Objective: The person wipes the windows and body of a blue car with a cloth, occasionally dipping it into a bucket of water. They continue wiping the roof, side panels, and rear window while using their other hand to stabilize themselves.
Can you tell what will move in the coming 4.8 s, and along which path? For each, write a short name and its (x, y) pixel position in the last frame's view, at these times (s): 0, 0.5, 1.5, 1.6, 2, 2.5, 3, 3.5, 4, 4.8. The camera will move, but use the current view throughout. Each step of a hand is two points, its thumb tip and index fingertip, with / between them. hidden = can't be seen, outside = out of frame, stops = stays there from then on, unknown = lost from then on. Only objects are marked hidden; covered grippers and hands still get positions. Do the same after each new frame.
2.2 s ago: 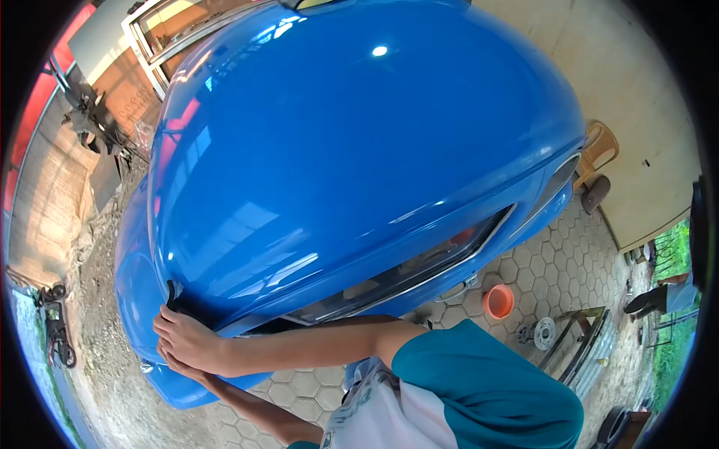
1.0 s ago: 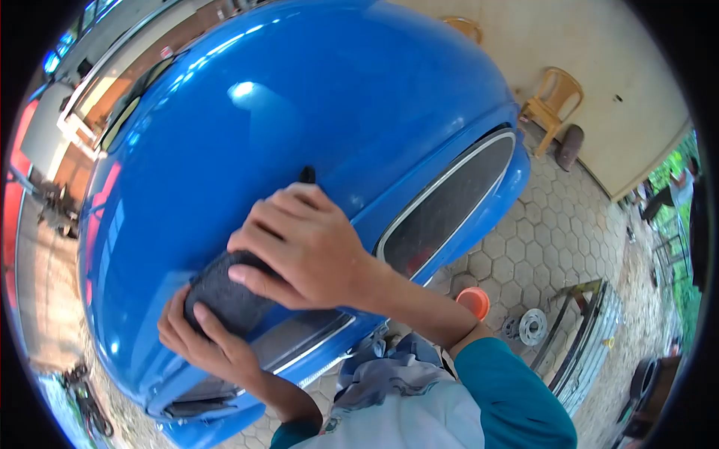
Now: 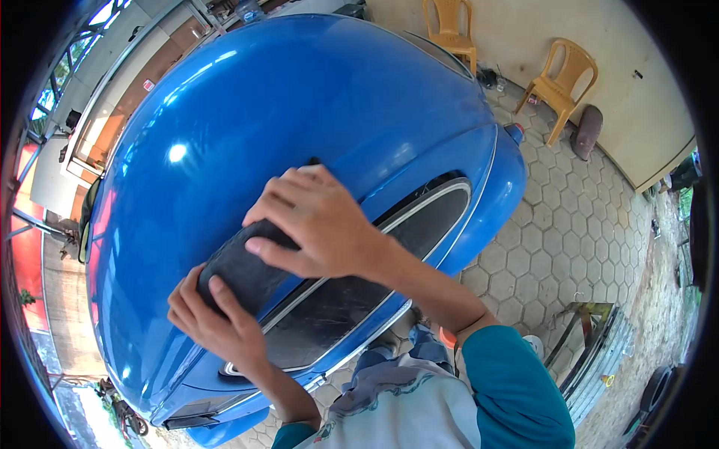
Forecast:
dark gray and blue microfiber cloth: (256, 258) (403, 143) (188, 319) (174, 338) (145, 328) (144, 332) (149, 330) (254, 397) (426, 448) (514, 426)
left hand: (211, 277)/(199, 268) (393, 145)/(367, 123) (166, 323)/(164, 319) (147, 348)/(155, 337) (115, 328)/(128, 324) (123, 338)/(120, 330) (124, 326)/(123, 320) (208, 376)/(199, 356) (405, 443)/(408, 437) (420, 428)/(417, 426)
right hand: (254, 246)/(262, 221) (417, 116)/(414, 112) (200, 333)/(173, 289) (187, 352)/(157, 312) (169, 339)/(132, 313) (159, 348)/(122, 319) (164, 352)/(128, 320) (257, 418)/(238, 397) outside/(444, 441) (512, 431)/(508, 433)

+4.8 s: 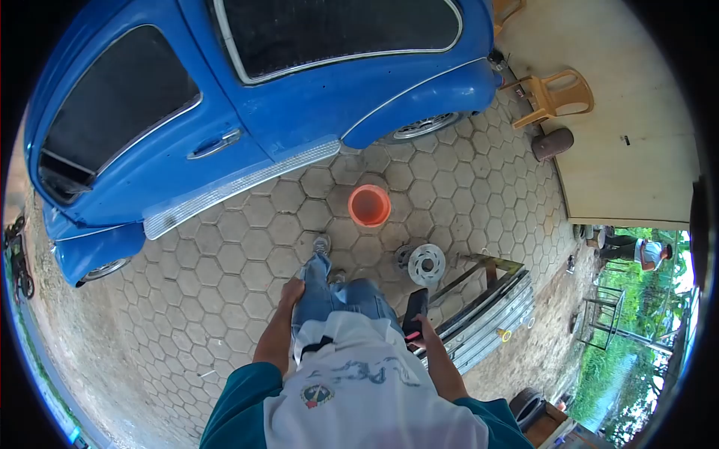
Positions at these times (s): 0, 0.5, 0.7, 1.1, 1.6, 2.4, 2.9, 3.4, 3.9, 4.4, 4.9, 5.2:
dark gray and blue microfiber cloth: (415, 313) (405, 239) (395, 238) (385, 239) (375, 220) (381, 211) (366, 225) (266, 240) (188, 261) (145, 220) outside outside
left hand: (303, 284)/(298, 284) (356, 225)/(353, 224) (368, 217)/(365, 212) (365, 211)/(363, 213) (380, 212)/(378, 209) (387, 214)/(382, 202) (369, 208)/(358, 193) (266, 257)/(258, 240) (180, 292)/(178, 264) (146, 273)/(153, 241) (195, 248)/(196, 242) (199, 282)/(206, 284)
right hand: (412, 318)/(405, 321) (405, 247)/(404, 245) (396, 246)/(392, 246) (386, 247)/(382, 247) (376, 225)/(371, 226) (390, 211)/(378, 211) (373, 218)/(358, 224) (268, 240)/(266, 244) (184, 270)/(194, 262) (140, 236)/(152, 205) (156, 20)/outside (133, 4)/outside

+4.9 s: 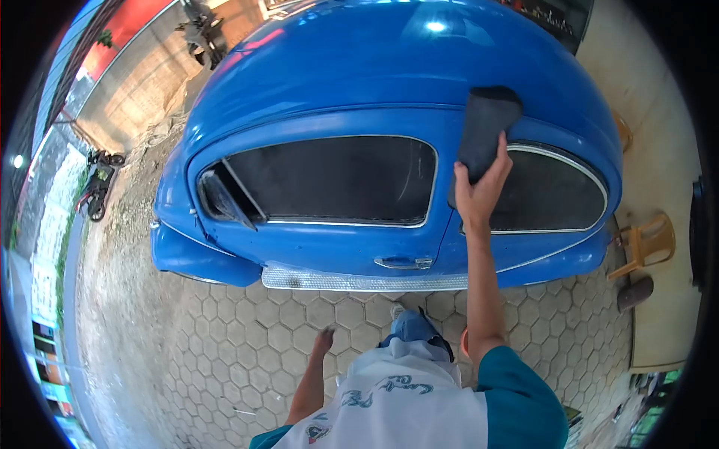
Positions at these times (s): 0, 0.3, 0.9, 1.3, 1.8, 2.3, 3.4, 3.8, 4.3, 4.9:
dark gray and blue microfiber cloth: (483, 140) (468, 115) (447, 144) (463, 124) (460, 156) (453, 164) (422, 134) (235, 150) (199, 164) (189, 177)
left hand: (334, 331)/(336, 325) (324, 360)/(327, 362) (306, 270)/(309, 275) (313, 318)/(316, 321) (323, 276)/(325, 283) (316, 309)/(319, 311) (312, 332)/(316, 334) (289, 339)/(293, 341) (262, 333)/(269, 333) (245, 312)/(253, 312)
right hand: (460, 164)/(502, 134) (436, 118)/(485, 106) (434, 148)/(483, 140) (443, 129)/(493, 121) (434, 161)/(484, 156) (423, 171)/(470, 158) (413, 153)/(409, 128) (245, 165)/(215, 152) (209, 179)/(184, 163) (196, 194)/(173, 183)

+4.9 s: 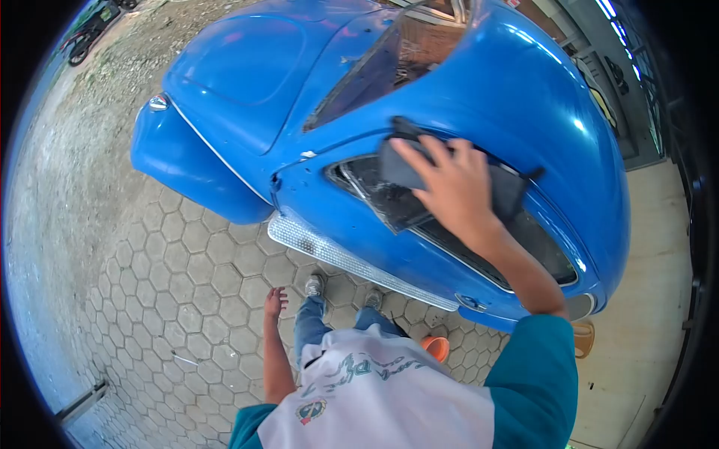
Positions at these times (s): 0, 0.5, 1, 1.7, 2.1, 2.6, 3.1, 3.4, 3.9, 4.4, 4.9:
dark gray and blue microfiber cloth: (452, 176) (521, 205) (555, 244) (526, 195) (457, 164) (579, 261) (584, 299) (572, 307) (551, 313) (560, 314) (565, 321)
small triangular car vent window: (384, 193) (384, 193) (384, 193) (402, 179) (372, 177) (406, 186) (413, 196) stops
left hand: (278, 289)/(284, 288) (277, 344)/(282, 348) (278, 315)/(284, 314) (435, 211)/(423, 196) (422, 214)/(417, 200) (409, 244)/(401, 241) (329, 291)/(313, 289) (370, 302)/(358, 299) (408, 299)/(404, 298) (417, 303)/(414, 301) (448, 323)/(447, 318)
right hand: (420, 190)/(398, 144) (495, 212)/(503, 176) (532, 239)/(558, 228) (496, 198)/(507, 172) (423, 160)/(401, 136) (567, 247)/(589, 261) (580, 290)/(592, 298) (574, 300)/(580, 307) (555, 307)/(557, 314) (564, 311)/(567, 318) (572, 319)/(570, 324)

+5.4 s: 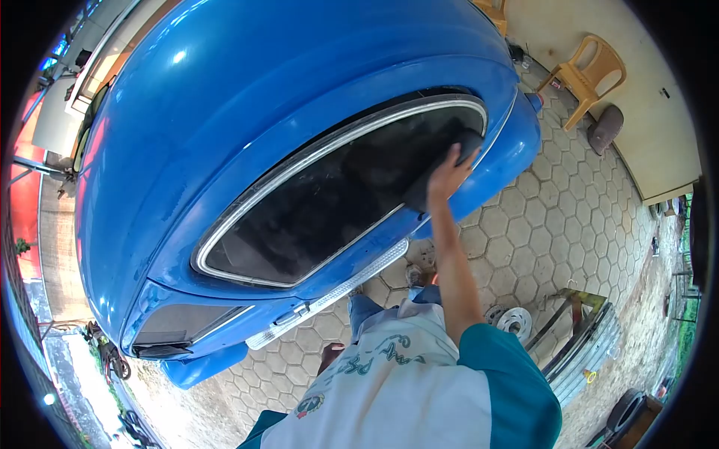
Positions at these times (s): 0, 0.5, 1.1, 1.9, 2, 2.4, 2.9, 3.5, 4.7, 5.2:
dark gray and blue microfiber cloth: (443, 168) (451, 161) (333, 180) (329, 169) (322, 178) (300, 190) (276, 205) (298, 150) (177, 304) (185, 294)
left hand: (345, 348)/(343, 344) (351, 323)/(347, 319) (214, 278)/(196, 274) (213, 267)/(197, 258) (214, 266)/(197, 257) (220, 265)/(198, 259) (220, 270)/(202, 268) (222, 270)/(205, 270) (194, 318)/(162, 312) (198, 323)/(164, 312)
right hand: (456, 143)/(478, 148) (463, 132)/(486, 138) (305, 198)/(321, 158) (325, 200)/(299, 161) (324, 200)/(288, 169) (319, 215)/(270, 198) (287, 228)/(261, 198) (284, 184)/(287, 136) (173, 323)/(159, 326) (212, 295)/(183, 291)

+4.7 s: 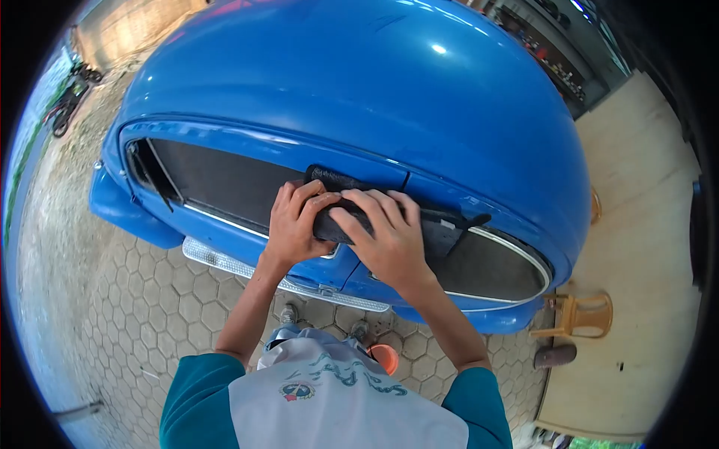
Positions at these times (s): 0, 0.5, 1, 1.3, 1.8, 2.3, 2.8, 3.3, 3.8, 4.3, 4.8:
dark gray and blue microfiber cloth: (382, 219) (395, 221) (438, 148) (442, 162) (440, 174) (442, 172) (437, 161) (434, 160) (446, 184) (448, 181) (446, 178)
pink sponge block: hidden hidden (436, 136) (440, 149) (445, 150) (456, 153) (439, 159) (436, 146) (456, 168) (468, 177) (454, 180)
left hand: (329, 230)/(333, 194) (333, 239)/(352, 203) (381, 168)/(380, 132) (396, 140)/(379, 115) (419, 95)/(425, 83) (466, 95)/(448, 83) (467, 83)/(454, 69) (464, 80)/(452, 64) (453, 151)/(458, 137) (425, 165)/(454, 150) (374, 160)/(421, 157)
right hand: (353, 224)/(339, 209) (408, 249)/(417, 226) (464, 187)/(492, 175) (467, 187)/(494, 187) (452, 181)/(469, 152) (436, 182)/(454, 149) (438, 192)/(443, 159) (437, 177)/(441, 147) (453, 183)/(472, 160) (518, 178)/(525, 175) (510, 219)/(505, 204)

